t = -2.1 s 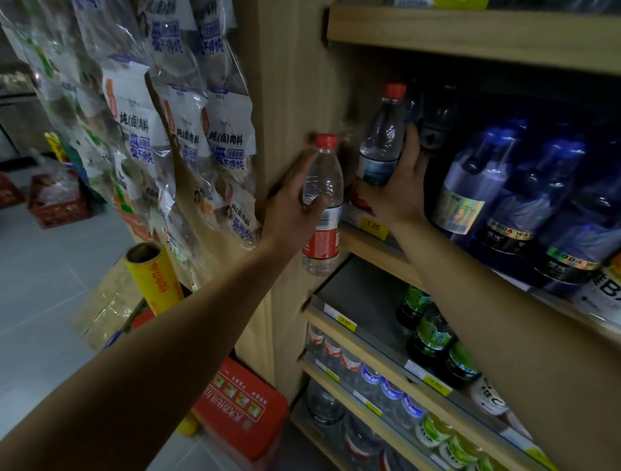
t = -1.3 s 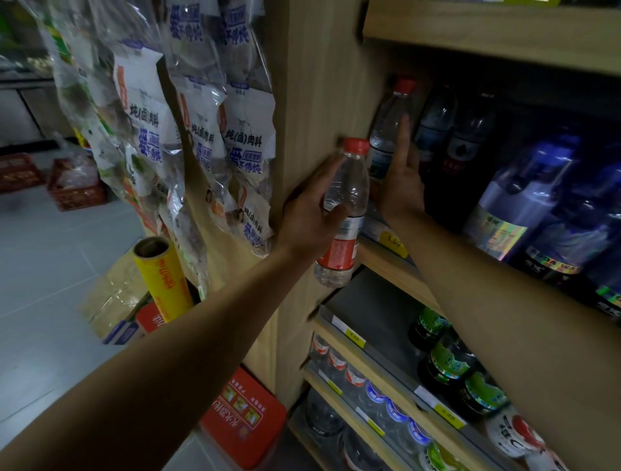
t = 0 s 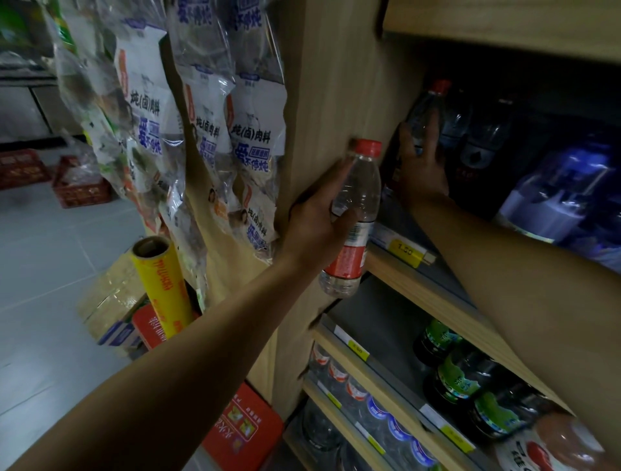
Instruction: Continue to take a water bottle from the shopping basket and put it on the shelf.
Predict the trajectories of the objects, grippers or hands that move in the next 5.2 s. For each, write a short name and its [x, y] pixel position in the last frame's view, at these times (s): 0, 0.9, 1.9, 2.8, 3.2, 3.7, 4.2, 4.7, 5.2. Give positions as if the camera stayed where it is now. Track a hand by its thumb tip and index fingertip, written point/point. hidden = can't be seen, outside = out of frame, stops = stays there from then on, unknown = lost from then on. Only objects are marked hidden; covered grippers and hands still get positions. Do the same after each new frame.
clear water bottle with red cap and red label: [421, 131] [454, 124] stops
clear water bottle with red cap and red label: [352, 219] [395, 143] [442, 173] [400, 149] [404, 149] [409, 146] [421, 141] [418, 141] [414, 157]
left hand: [355, 203]/[347, 160] [396, 145]/[371, 80] [456, 181]/[442, 121] [402, 193]/[414, 116] [394, 192]/[419, 166] [384, 179]/[420, 159] [396, 177]/[425, 157] [409, 192]/[430, 159] [420, 236]/[424, 178]
right hand: [402, 183]/[400, 127] [433, 246]/[481, 166] [484, 247]/[548, 165] [467, 222]/[506, 139] [466, 226]/[492, 146] [477, 221]/[505, 148] [484, 219]/[517, 146] [494, 222]/[529, 151] [465, 232]/[505, 153]

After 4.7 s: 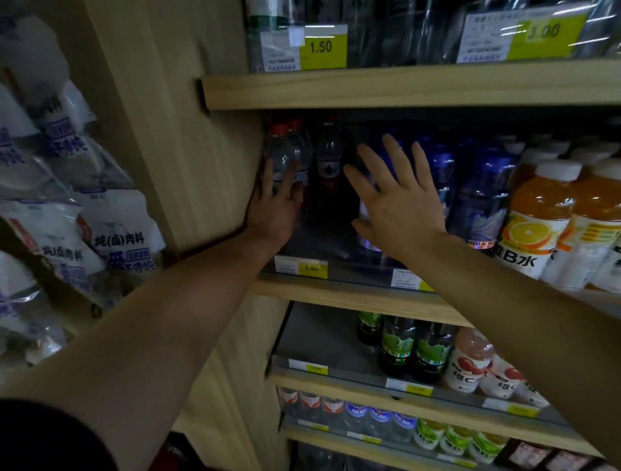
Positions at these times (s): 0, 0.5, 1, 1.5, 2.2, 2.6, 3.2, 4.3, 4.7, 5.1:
left hand: [293, 218]/[297, 185] [317, 254]/[298, 206] [348, 440]/[317, 361] outside outside outside outside outside outside outside
right hand: [360, 220]/[357, 164] [345, 240]/[342, 176] [390, 430]/[393, 344] outside outside outside outside outside outside outside

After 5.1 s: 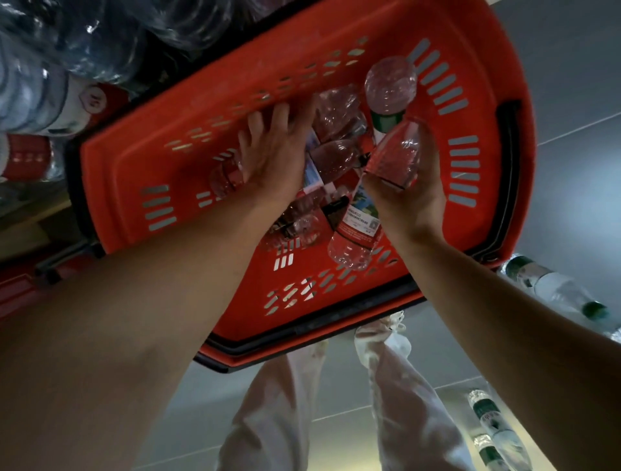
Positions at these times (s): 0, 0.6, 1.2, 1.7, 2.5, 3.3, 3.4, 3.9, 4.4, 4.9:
clear water bottle with red cap and red label: [374, 194] [371, 201] outside hidden hidden hidden hidden hidden hidden hidden
clear water bottle with red cap and red label: [315, 124] [294, 143] [221, 360] hidden hidden hidden hidden hidden hidden hidden
left hand: [289, 149]/[311, 94] [291, 156]/[320, 110] outside/[35, 351] unknown
right hand: [369, 176]/[422, 127] [360, 185]/[420, 131] unknown

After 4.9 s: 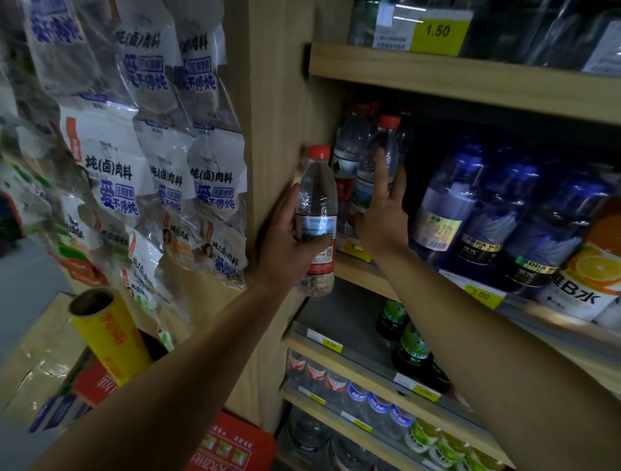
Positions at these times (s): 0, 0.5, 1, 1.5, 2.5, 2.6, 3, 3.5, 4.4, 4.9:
clear water bottle with red cap and red label: [375, 175] [381, 173] [382, 166] [385, 160] [385, 137] [385, 137] [385, 137] [385, 137] [385, 137] hidden
clear water bottle with red cap and red label: [315, 221] [318, 219] [323, 205] [324, 204] [347, 220] [357, 213] [388, 176] [391, 185] [373, 175] [380, 169]
left hand: [331, 241]/[307, 186] [333, 239]/[308, 185] [335, 225]/[307, 172] [337, 225]/[310, 174] [361, 246]/[333, 184] [375, 238]/[344, 176] [409, 201]/[365, 140] [397, 223]/[378, 160] [371, 222]/[390, 159] [376, 214]/[399, 158]
right hand: [363, 214]/[382, 151] [366, 217]/[386, 152] [382, 208]/[377, 147] [375, 195]/[377, 144] [404, 284]/[436, 227] [416, 287]/[460, 228] [443, 283]/[502, 213] [423, 254]/[472, 185] [424, 224]/[464, 155] [430, 219]/[463, 151]

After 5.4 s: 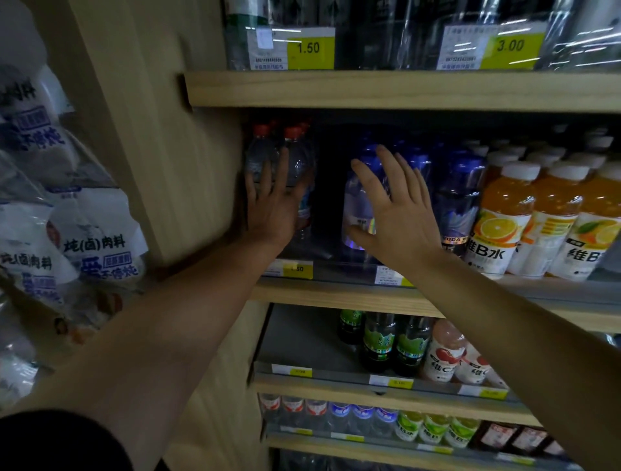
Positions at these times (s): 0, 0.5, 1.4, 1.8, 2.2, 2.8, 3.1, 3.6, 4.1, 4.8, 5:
left hand: [299, 217]/[309, 167] [291, 207]/[308, 181] [306, 256]/[290, 209] [365, 428]/[332, 359] outside outside outside outside outside outside outside
right hand: [352, 223]/[362, 160] [357, 219]/[366, 161] [360, 266]/[374, 202] [409, 431]/[420, 353] outside outside outside outside outside outside outside

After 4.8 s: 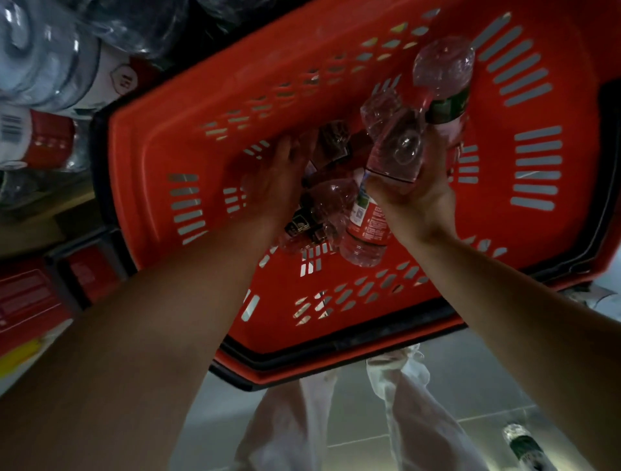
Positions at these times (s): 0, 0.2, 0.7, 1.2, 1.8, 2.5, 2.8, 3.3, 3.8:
clear water bottle with red cap and red label: [385, 185] [383, 182] [513, 349] hidden hidden hidden hidden hidden hidden
clear water bottle with red cap and red label: [309, 155] [308, 157] [279, 252] hidden hidden hidden hidden hidden hidden
left hand: [293, 176]/[304, 140] [286, 182]/[308, 133] [311, 320]/[242, 159] unknown
right hand: [365, 178]/[421, 125] [362, 178]/[419, 119] [423, 321]/outside unknown

